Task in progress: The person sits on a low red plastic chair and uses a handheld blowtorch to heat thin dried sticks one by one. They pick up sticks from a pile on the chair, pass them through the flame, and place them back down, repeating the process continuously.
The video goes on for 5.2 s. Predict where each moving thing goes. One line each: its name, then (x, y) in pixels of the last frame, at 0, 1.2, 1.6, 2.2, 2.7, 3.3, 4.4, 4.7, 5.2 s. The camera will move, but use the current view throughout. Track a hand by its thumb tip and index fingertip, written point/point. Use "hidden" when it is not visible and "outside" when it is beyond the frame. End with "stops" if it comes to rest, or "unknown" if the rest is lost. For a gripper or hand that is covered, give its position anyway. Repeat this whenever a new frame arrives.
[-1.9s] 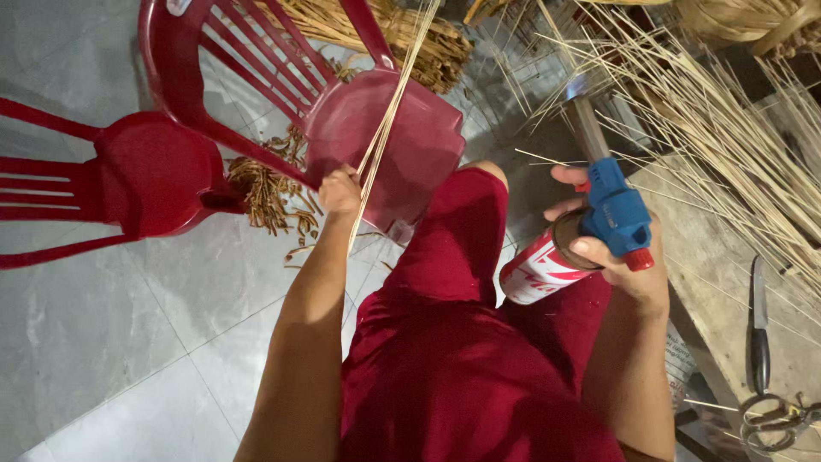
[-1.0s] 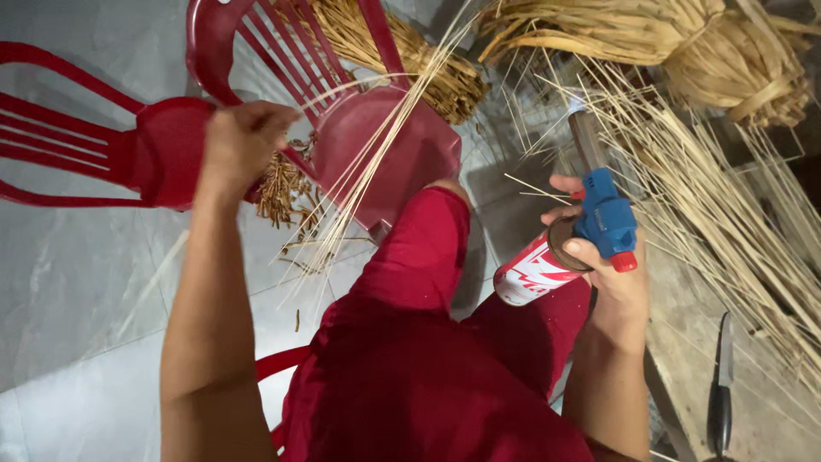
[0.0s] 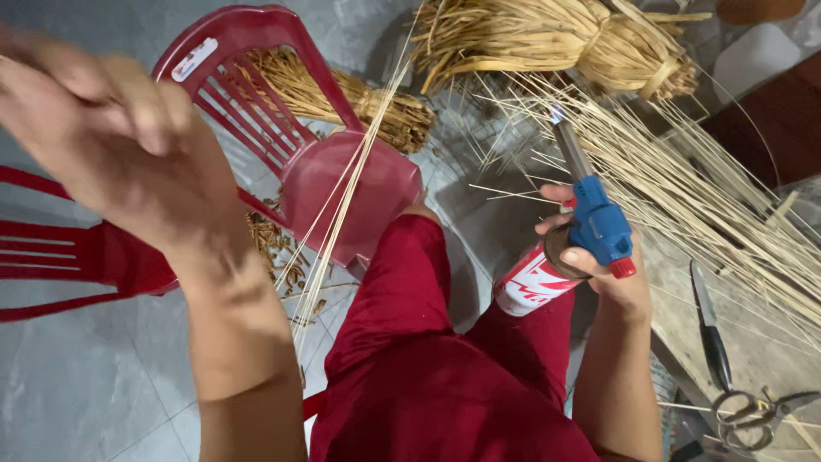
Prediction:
blue blowtorch on red-and-white gas canister: (571, 241) (719, 260) (820, 344) (786, 296) (557, 255) (520, 261) (570, 235) (712, 235) (752, 274)
thin pale dried stick: hidden (573, 208) (593, 211) (578, 178) (529, 159) (539, 184) (507, 140) (478, 151) (587, 181)
left hand: (100, 85)/(85, 54) (488, 197)/(498, 195) (505, 195)/(512, 192) (450, 172)/(448, 168) (439, 141)/(438, 143) (440, 137)/(438, 141) (378, 139)/(383, 140) (306, 162)/(312, 164) (458, 174)/(460, 176)
right hand: (567, 257)/(566, 190) (713, 277)/(752, 209) outside (771, 300)/(815, 253) (545, 270)/(545, 212) (503, 269)/(504, 217) (580, 236)/(584, 171) (728, 247)/(748, 177) unknown

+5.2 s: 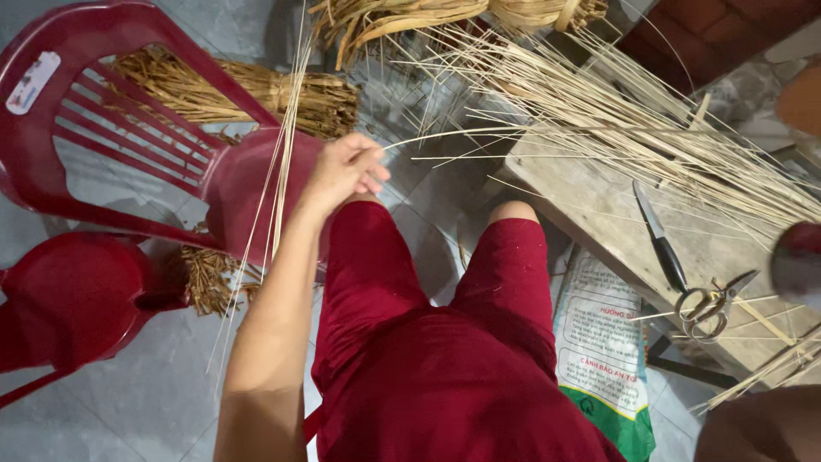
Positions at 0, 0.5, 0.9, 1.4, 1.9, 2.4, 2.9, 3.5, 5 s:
blue blowtorch on red-and-white gas canister: (670, 187) (708, 209) (507, 225) (473, 231) (477, 229) (483, 230) (486, 227) (526, 216) (516, 180)
thin pale dried stick: (507, 128) (477, 83) (473, 88) (470, 107) (461, 110) (460, 110) (458, 110) (441, 113) (420, 157)
left hand: (378, 152)/(380, 154) (388, 130)/(391, 137) (386, 125)/(386, 129) (370, 138)/(369, 141) (344, 146)/(344, 144) (337, 149)/(338, 148) (333, 151)/(334, 150) (297, 159)/(301, 155) (269, 202)/(265, 191)

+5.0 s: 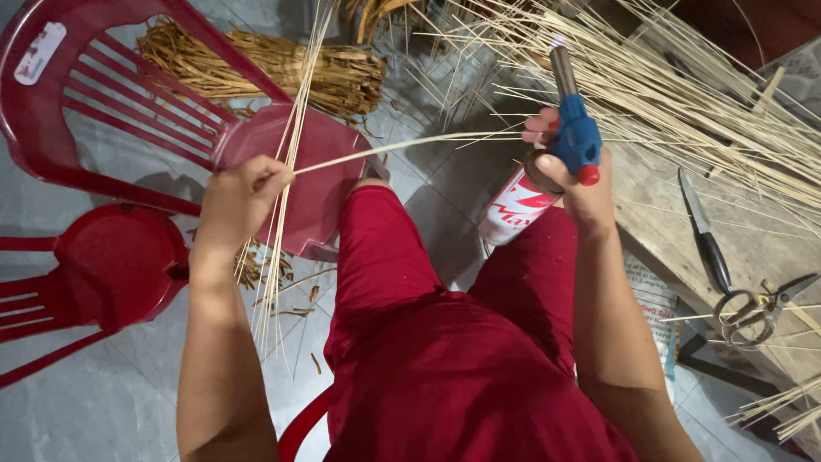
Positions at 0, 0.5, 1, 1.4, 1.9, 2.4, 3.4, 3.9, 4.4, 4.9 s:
blue blowtorch on red-and-white gas canister: (552, 164) (529, 150) (494, 214) (521, 197) (538, 187) (537, 188) (566, 154) (576, 121) (530, 182) (523, 200)
thin pale dried stick: (449, 136) (482, 115) (463, 73) (463, 75) (467, 78) (471, 79) (450, 102) (443, 98) (457, 91) (450, 93)
left hand: (294, 175)/(291, 164) (423, 144)/(434, 133) (392, 134)/(403, 124) (382, 143)/(392, 133) (378, 152)/(388, 139) (370, 158)/(381, 142) (335, 195)/(345, 179) (365, 177)/(372, 151) (414, 122)/(421, 114) (398, 132)/(402, 122)
right hand: (542, 163)/(549, 113) (505, 158)/(519, 98) (476, 235)/(467, 186) (510, 205)/(503, 154) (531, 190)/(527, 138) (530, 193)/(526, 140) (573, 156)/(581, 87) (575, 117)/(585, 54) (517, 192)/(513, 134) (513, 208)/(508, 155)

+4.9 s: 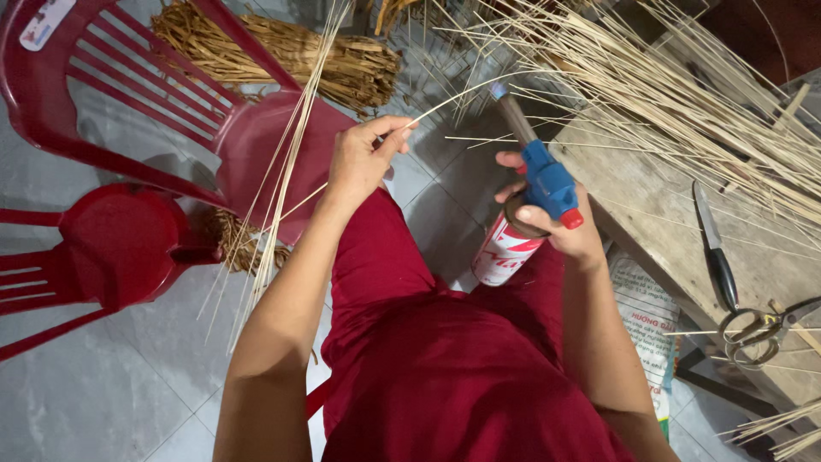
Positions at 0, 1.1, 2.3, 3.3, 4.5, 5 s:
blue blowtorch on red-and-white gas canister: (531, 205) (541, 197) (572, 165) (529, 224) (549, 204) (576, 187)
thin pale dried stick: (462, 94) (457, 98) (438, 117) (471, 111) stops
left hand: (407, 131)/(412, 122) (384, 145)/(389, 133) (337, 182)/(346, 172) (413, 146)/(420, 136) (396, 155)/(404, 145) (382, 163)/(392, 153)
right hand: (521, 213)/(518, 159) (532, 202)/(530, 148) (581, 162)/(587, 102) (524, 240)/(506, 181) (545, 213)/(530, 156) (580, 186)/(573, 136)

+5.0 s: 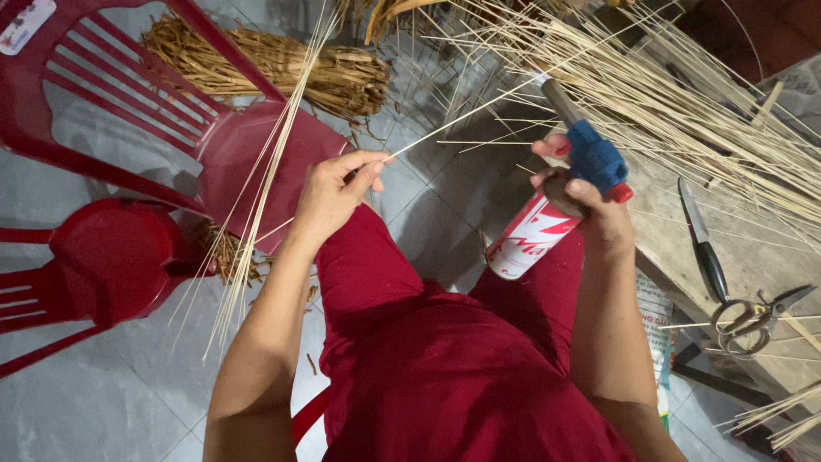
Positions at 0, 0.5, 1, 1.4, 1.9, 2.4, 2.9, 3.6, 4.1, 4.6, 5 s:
blue blowtorch on red-and-white gas canister: (570, 186) (565, 157) (513, 172) (515, 215) (567, 181) (572, 172) (576, 167) (544, 153) (553, 177) (552, 176) (601, 142)
thin pale dried stick: (468, 113) (470, 148) (478, 144) (458, 106) (464, 107) (461, 106) (457, 110) (475, 146) (450, 117) stops
left hand: (377, 166)/(387, 156) (360, 198)/(374, 191) (426, 177)/(435, 161) (395, 157)/(403, 144) (385, 166)/(393, 154) (374, 173)/(382, 161) (365, 179)/(372, 167) (377, 212)/(385, 189) (386, 173)/(395, 163) (375, 176)/(385, 165) (376, 180)/(384, 170)
right hand: (573, 185)/(565, 135) (572, 153)/(553, 104) (511, 183)/(495, 121) (509, 233)/(486, 179) (568, 185)/(552, 128) (571, 177)/(559, 119) (582, 169)/(577, 105) (542, 157)/(541, 87) (552, 184)/(542, 115) (550, 183)/(536, 123) (608, 140)/(602, 84)

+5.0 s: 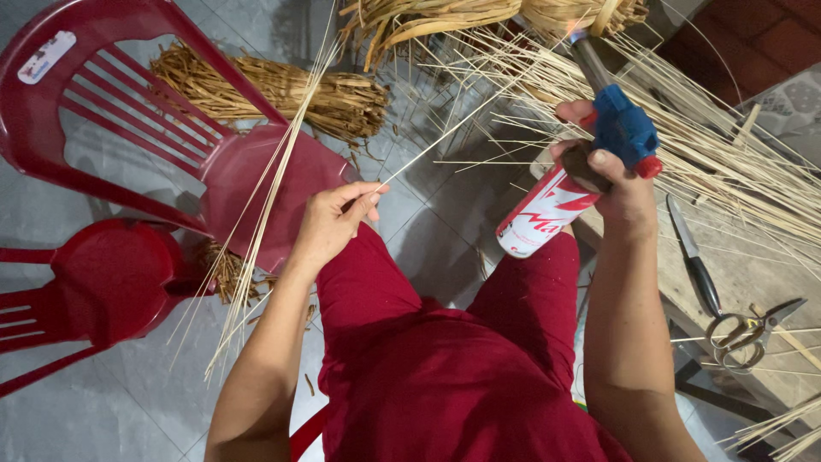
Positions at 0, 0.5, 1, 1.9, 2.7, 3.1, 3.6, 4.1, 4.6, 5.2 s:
blue blowtorch on red-and-white gas canister: (590, 159) (532, 212) (582, 205) (639, 199) (769, 233) (739, 237) (677, 224) (547, 221) (514, 234) (510, 236)
thin pale dried stick: (443, 137) (441, 136) (495, 167) (516, 189) (497, 115) (657, 137) hidden hidden hidden hidden
thin pale dried stick: (258, 185) (258, 185) (258, 185) (258, 185) (258, 185) (258, 185) (258, 185) (236, 213) (246, 226) (229, 222)
left hand: (375, 197)/(383, 187) (382, 190)/(390, 180) (423, 212)/(433, 204) (352, 252)/(361, 244) (519, 115)/(530, 105) (634, 144)/(677, 128) (515, 163)/(525, 142) (247, 208)/(233, 197) (240, 239)/(235, 240) (230, 238)/(224, 237)
right hand: (596, 157)/(588, 105) (533, 227)/(506, 170) (584, 211)/(580, 148) (643, 208)/(647, 145) (811, 236)/outside (752, 239)/(761, 182) (679, 231)/(676, 174) (541, 227)/(533, 177) (507, 240)/(503, 192) (503, 242)/(493, 191)

